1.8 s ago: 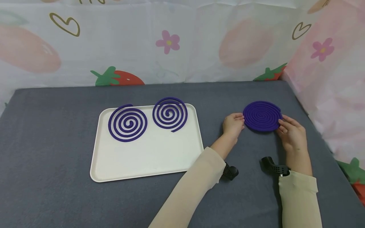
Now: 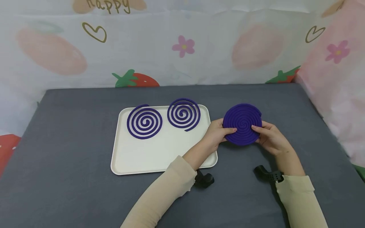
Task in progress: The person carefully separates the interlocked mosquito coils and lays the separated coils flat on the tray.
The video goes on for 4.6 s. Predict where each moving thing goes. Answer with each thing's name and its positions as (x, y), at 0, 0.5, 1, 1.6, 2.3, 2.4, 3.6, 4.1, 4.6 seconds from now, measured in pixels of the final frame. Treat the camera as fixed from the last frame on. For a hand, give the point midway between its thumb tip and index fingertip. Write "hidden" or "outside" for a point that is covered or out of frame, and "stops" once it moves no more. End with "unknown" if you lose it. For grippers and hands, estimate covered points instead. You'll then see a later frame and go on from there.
purple spiral mosquito coil: (242, 125) (226, 131) (197, 136) (180, 133) (178, 138) (178, 137) (180, 136) (180, 135) (182, 138)
purple spiral mosquito coil: (242, 125) (226, 131) (197, 136) (180, 133) (178, 138) (178, 137) (180, 136) (180, 135) (182, 138)
left hand: (231, 125) (216, 130) (189, 136) (173, 134) (173, 136) (172, 136) (173, 135) (173, 136) (176, 137)
right hand: (244, 125) (229, 129) (200, 133) (183, 129) (180, 133) (180, 133) (181, 132) stops

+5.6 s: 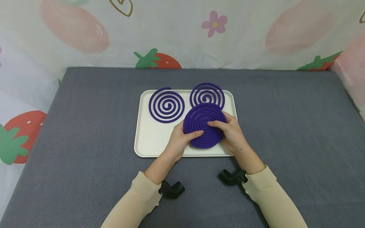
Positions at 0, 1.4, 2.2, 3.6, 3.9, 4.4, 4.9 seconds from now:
purple spiral mosquito coil: (205, 126) (204, 126) (205, 125) (203, 120) stops
purple spiral mosquito coil: (205, 126) (204, 126) (206, 125) (203, 120) stops
left hand: (197, 124) (197, 125) (195, 127) (186, 118) stops
right hand: (204, 118) (203, 118) (204, 117) (214, 111) (215, 110) stops

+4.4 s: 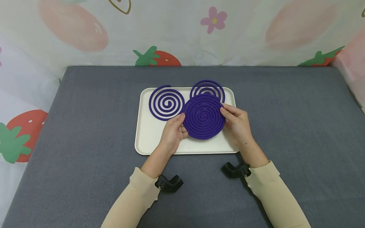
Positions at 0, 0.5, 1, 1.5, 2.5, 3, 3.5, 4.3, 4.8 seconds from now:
purple spiral mosquito coil: (204, 117) (204, 116) (204, 116) (205, 116) (204, 116) (200, 110) (199, 109) (201, 109) (202, 112)

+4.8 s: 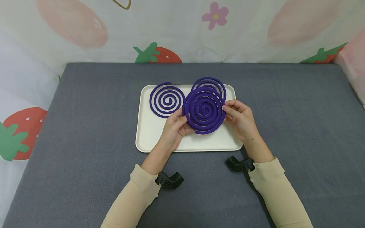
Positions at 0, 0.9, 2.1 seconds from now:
purple spiral mosquito coil: (203, 110) (172, 133) (165, 133)
purple spiral mosquito coil: (206, 111) (218, 125) (214, 131)
left hand: (189, 112) (160, 125) (146, 130)
right hand: (219, 107) (231, 119) (229, 129)

